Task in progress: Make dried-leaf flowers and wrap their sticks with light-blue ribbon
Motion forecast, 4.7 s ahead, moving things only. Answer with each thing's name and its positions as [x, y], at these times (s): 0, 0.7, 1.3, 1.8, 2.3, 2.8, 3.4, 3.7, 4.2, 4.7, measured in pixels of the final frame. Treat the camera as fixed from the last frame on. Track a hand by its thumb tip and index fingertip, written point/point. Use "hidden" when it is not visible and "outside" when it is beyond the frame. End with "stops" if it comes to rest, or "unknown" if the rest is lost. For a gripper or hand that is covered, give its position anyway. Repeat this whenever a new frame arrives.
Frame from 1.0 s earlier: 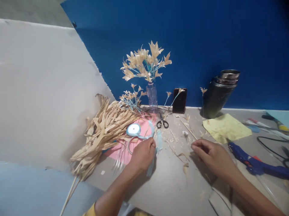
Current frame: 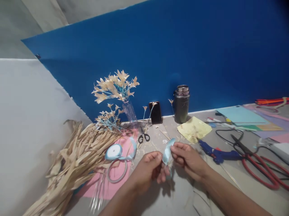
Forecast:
light-blue ribbon piece: [167, 152] [179, 139] [176, 140] [178, 140] [171, 140] [165, 133] [169, 135] [168, 139] [172, 134] [169, 146]
left hand: [166, 153]/[166, 164] [162, 169]/[165, 178] [171, 150]/[170, 154] [151, 139]/[154, 150] [172, 131]/[168, 133] [165, 123]/[160, 129] [167, 124]/[162, 130] [169, 125]/[162, 130] [172, 142]/[172, 145] [171, 147]/[170, 150]
right hand: [169, 146]/[175, 155] [183, 135]/[189, 142] [177, 138]/[181, 146] [178, 142]/[181, 151] [166, 154]/[169, 162] [172, 151]/[165, 146] [177, 151]/[170, 148] [173, 144]/[170, 148] [172, 146]/[176, 154] [172, 150]/[172, 155]

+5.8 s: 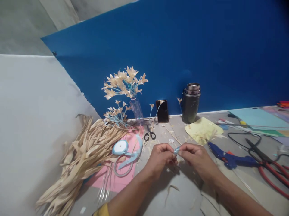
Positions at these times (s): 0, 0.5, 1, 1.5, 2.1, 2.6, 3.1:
light-blue ribbon piece: [177, 151] [169, 142] [179, 152] [170, 147] [164, 152] [181, 157] [187, 129]
dried-leaf flower on a stick: hidden hidden [214, 142] [191, 134] [180, 137] [188, 149] [189, 145]
blue hot glue gun: [228, 160] [228, 160] [228, 160] [228, 160] [228, 160] [228, 160] [223, 156]
left hand: [176, 156]/[175, 156] [170, 142]/[168, 145] [181, 152]/[176, 155] [172, 145]/[169, 147] [169, 140]/[165, 146] [191, 151]/[185, 155] [195, 129]/[190, 133]
right hand: [179, 152]/[180, 156] [174, 160]/[175, 165] [179, 145]/[180, 148] [179, 146]/[178, 146] [177, 147]/[179, 151] [188, 158]/[190, 163] [247, 160]/[223, 151]

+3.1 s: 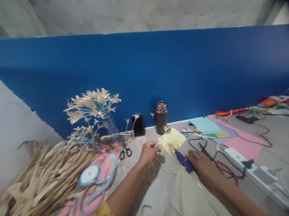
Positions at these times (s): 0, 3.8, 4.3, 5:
light-blue ribbon piece: [157, 145] hidden [164, 136] [165, 155]
dried-leaf flower on a stick: [159, 161] hidden [158, 160] [162, 171]
blue hot glue gun: [186, 163] [175, 138] [182, 136] [196, 154]
right hand: [200, 164]/[186, 158] [174, 143]/[177, 149] [182, 140]/[183, 141] [169, 154]/[169, 155]

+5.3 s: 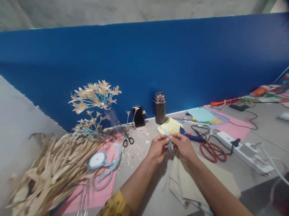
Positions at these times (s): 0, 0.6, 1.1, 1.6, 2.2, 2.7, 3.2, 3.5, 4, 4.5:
light-blue ribbon piece: [169, 142] [180, 121] [179, 126] [167, 133] [166, 134] [167, 135] [167, 135] [170, 138] stops
dried-leaf flower on a stick: [167, 152] [160, 146] [160, 146] [160, 137] [163, 139] [163, 139] [163, 140] [167, 140] stops
left hand: [172, 138]/[167, 138] [163, 133]/[163, 134] [166, 132]/[163, 134] [164, 128]/[161, 130] [167, 130]/[162, 131] [168, 131]/[163, 132] [168, 131]/[164, 134] [171, 134]/[168, 136] stops
right hand: [169, 135]/[170, 138] [178, 119]/[180, 121] [178, 123]/[179, 125] [166, 132]/[165, 131] [166, 133]/[164, 130] [166, 134]/[164, 130] [168, 131]/[165, 130] [170, 129]/[169, 132] [169, 130]/[172, 134] [172, 128]/[171, 131]

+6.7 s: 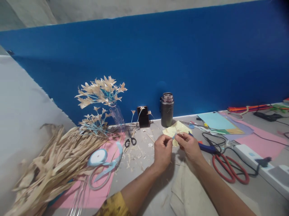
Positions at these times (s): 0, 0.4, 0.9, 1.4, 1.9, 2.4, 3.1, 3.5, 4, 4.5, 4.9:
light-blue ribbon piece: [174, 137] [177, 136] [174, 137] [176, 138] [173, 139] [178, 147] [167, 139] [164, 134] [164, 133] stops
dried-leaf flower on a stick: [173, 143] [174, 142] [172, 145] [174, 145] [172, 146] [176, 147] [165, 146] [161, 141] stops
blue hot glue gun: [205, 148] [205, 148] [205, 148] [205, 148] [205, 148] [205, 148] [205, 148] [195, 142] [193, 138] [176, 139] [176, 140]
left hand: [171, 140]/[174, 142] [173, 141]/[174, 143] [175, 138]/[171, 140] [178, 141]/[173, 141] [176, 142]/[173, 141] [178, 146]/[179, 146] [169, 139]/[168, 140] [166, 133]/[164, 133] stops
right hand: [175, 135]/[177, 139] [177, 136]/[180, 142] [179, 134]/[179, 136] [181, 135]/[180, 138] [173, 137]/[173, 138] [176, 134]/[178, 139] [190, 130]/[190, 133] [202, 140]/[199, 142] [202, 146]/[197, 139] [185, 148]/[178, 141] [182, 147]/[177, 141]

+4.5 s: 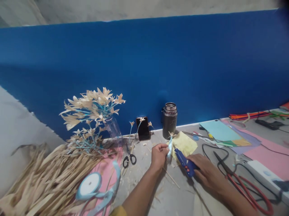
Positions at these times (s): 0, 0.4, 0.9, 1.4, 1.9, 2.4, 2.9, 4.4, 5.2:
light-blue ribbon piece: [170, 148] [171, 149] [172, 149] [171, 149] [178, 149] [191, 158] [197, 162] [204, 159] [205, 162]
dried-leaf flower on a stick: [167, 157] [168, 158] [168, 158] [168, 157] [173, 157] [186, 163] [193, 165] [201, 162] [202, 164]
blue hot glue gun: [187, 164] [186, 164] [188, 164] [189, 166] [201, 162] [213, 168] stops
left hand: [171, 149]/[169, 147] [172, 150]/[170, 148] [173, 149]/[170, 149] [173, 148]/[169, 149] [178, 150]/[174, 149] [193, 159]/[185, 156] [197, 161]/[190, 161] [191, 166]/[197, 173] [196, 166]/[195, 169]
right hand: [194, 168]/[185, 159] [191, 167]/[184, 159] [193, 168]/[186, 160] [195, 167]/[187, 161] [209, 168]/[198, 154] [200, 150]/[195, 151] [203, 152]/[202, 154] [211, 158]/[205, 157] [216, 162]/[207, 154]

